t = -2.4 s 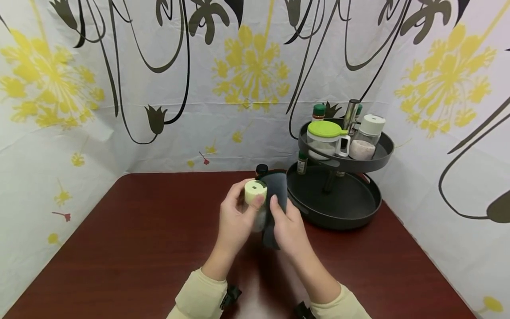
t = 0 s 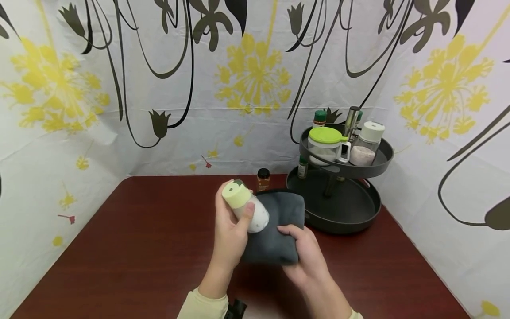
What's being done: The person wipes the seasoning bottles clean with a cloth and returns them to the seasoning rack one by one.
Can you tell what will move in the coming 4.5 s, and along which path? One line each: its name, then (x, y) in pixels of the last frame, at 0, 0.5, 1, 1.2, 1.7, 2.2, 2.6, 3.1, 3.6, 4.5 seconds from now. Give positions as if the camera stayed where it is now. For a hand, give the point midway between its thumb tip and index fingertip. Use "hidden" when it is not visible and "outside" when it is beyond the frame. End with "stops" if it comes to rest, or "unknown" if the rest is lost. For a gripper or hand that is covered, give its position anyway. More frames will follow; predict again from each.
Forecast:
dark gray cloth: (273, 227) (267, 228) (266, 231) (270, 223) (273, 226) (268, 231) (262, 239) (264, 233) (268, 224) (271, 225)
right hand: (282, 219) (279, 218) (278, 222) (277, 218) (283, 219) (279, 220) (271, 225) (271, 221) (277, 214) (278, 214)

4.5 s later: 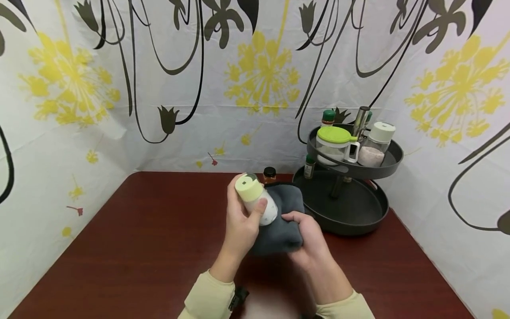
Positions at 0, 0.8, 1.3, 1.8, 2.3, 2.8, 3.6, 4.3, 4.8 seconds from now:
white seasoning bottle with pale yellow cap: (257, 198) (253, 193) (255, 194) (259, 194) (254, 194) (256, 199) (264, 201) (290, 172) (308, 175)
dark gray cloth: (277, 223) (275, 226) (276, 226) (274, 229) (273, 224) (271, 230) (273, 239) (347, 237) (334, 247)
left hand: (260, 186) (258, 180) (259, 180) (264, 181) (257, 181) (260, 185) (270, 188) (297, 162) (314, 168)
right hand: (285, 212) (285, 213) (290, 212) (284, 216) (281, 214) (283, 217) (285, 225) (352, 235) (342, 248)

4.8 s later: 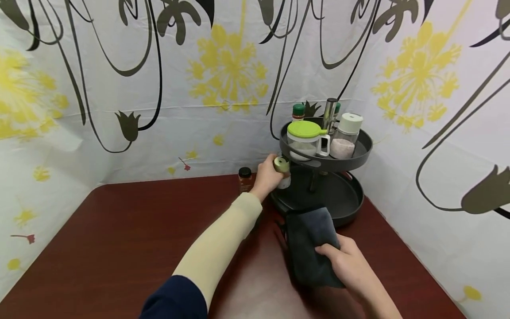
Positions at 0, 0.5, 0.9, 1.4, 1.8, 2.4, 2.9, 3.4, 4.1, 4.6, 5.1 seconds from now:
dark gray cloth: (312, 245) (304, 248) (297, 239) (289, 234) (289, 229) (292, 231) (296, 236) (287, 232) (284, 215) (255, 211) (230, 204)
orange spice jar with black lid: (245, 181) (245, 181) (245, 181) (245, 181) (245, 181) (245, 181) (246, 180) (233, 174) (234, 191) (222, 220) hidden
left hand: (289, 165) (289, 160) (277, 154) (233, 177) (218, 208) (241, 183) (252, 175) (242, 168) (241, 188) (236, 218) (240, 221)
right hand: (320, 245) (310, 246) (303, 236) (296, 229) (297, 225) (300, 226) (303, 231) (293, 227) (294, 209) (262, 209) (240, 203)

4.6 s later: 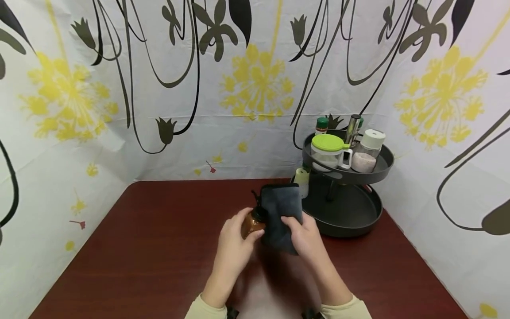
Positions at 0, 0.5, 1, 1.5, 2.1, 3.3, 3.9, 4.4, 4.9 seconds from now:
dark gray cloth: (280, 215) (258, 208) (258, 211) (258, 211) (252, 208) (245, 217) (245, 212) (246, 203) (260, 205)
orange spice jar with black lid: (253, 222) hidden hidden hidden hidden hidden hidden (246, 221) (245, 203)
left hand: (262, 220) (266, 223) (261, 226) (261, 224) (252, 222) (248, 233) (249, 234) (255, 221) (248, 198)
right hand: (286, 213) (267, 207) (263, 212) (263, 210) (256, 209) (249, 216) (250, 211) (254, 201) (261, 206)

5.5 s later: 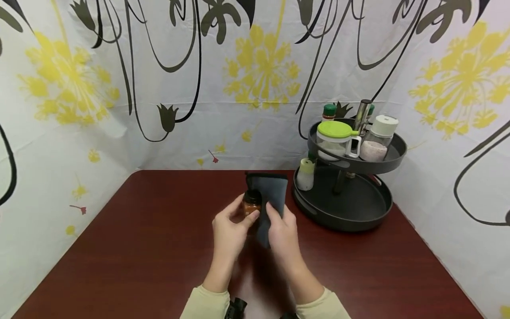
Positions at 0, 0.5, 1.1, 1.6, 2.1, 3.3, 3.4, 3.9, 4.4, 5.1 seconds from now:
dark gray cloth: (270, 202) (270, 204) (270, 209) (268, 217) (268, 202) (268, 213) (275, 203) (269, 214) (275, 195) (277, 190)
orange spice jar with black lid: (252, 206) (250, 208) (252, 209) (250, 204) (248, 202) (238, 198) (245, 199) (250, 198) (254, 200) (257, 200)
left hand: (257, 201) (256, 203) (257, 204) (255, 199) (255, 198) (244, 187) (248, 190) (253, 191) (258, 196) (261, 197)
right hand: (271, 200) (274, 198) (273, 206) (267, 214) (269, 200) (274, 204) (280, 196) (268, 213) (275, 196) (281, 188)

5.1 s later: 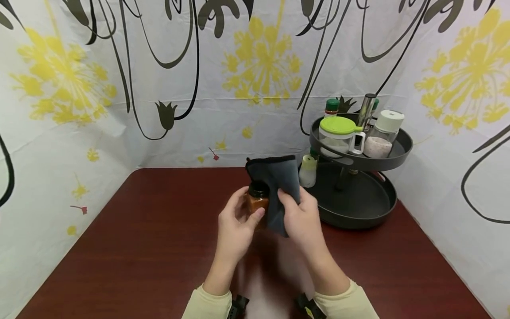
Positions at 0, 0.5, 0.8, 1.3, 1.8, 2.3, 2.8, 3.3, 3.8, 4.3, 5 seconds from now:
dark gray cloth: (278, 190) (273, 196) (274, 197) (278, 188) (274, 192) (263, 217) (278, 189) (262, 222) (267, 205) (268, 191) (270, 192)
orange spice jar with black lid: (257, 200) (255, 197) (252, 195) (257, 198) (253, 197) (236, 195) (246, 199) (248, 195) (244, 194) (248, 200) (251, 199)
left hand: (262, 197) (259, 193) (256, 189) (259, 192) (256, 192) (236, 181) (254, 194) (254, 187) (249, 190) (255, 195) (258, 194)
right hand: (282, 187) (274, 196) (273, 199) (279, 188) (275, 192) (268, 210) (284, 186) (265, 213) (265, 208) (270, 195) (273, 198)

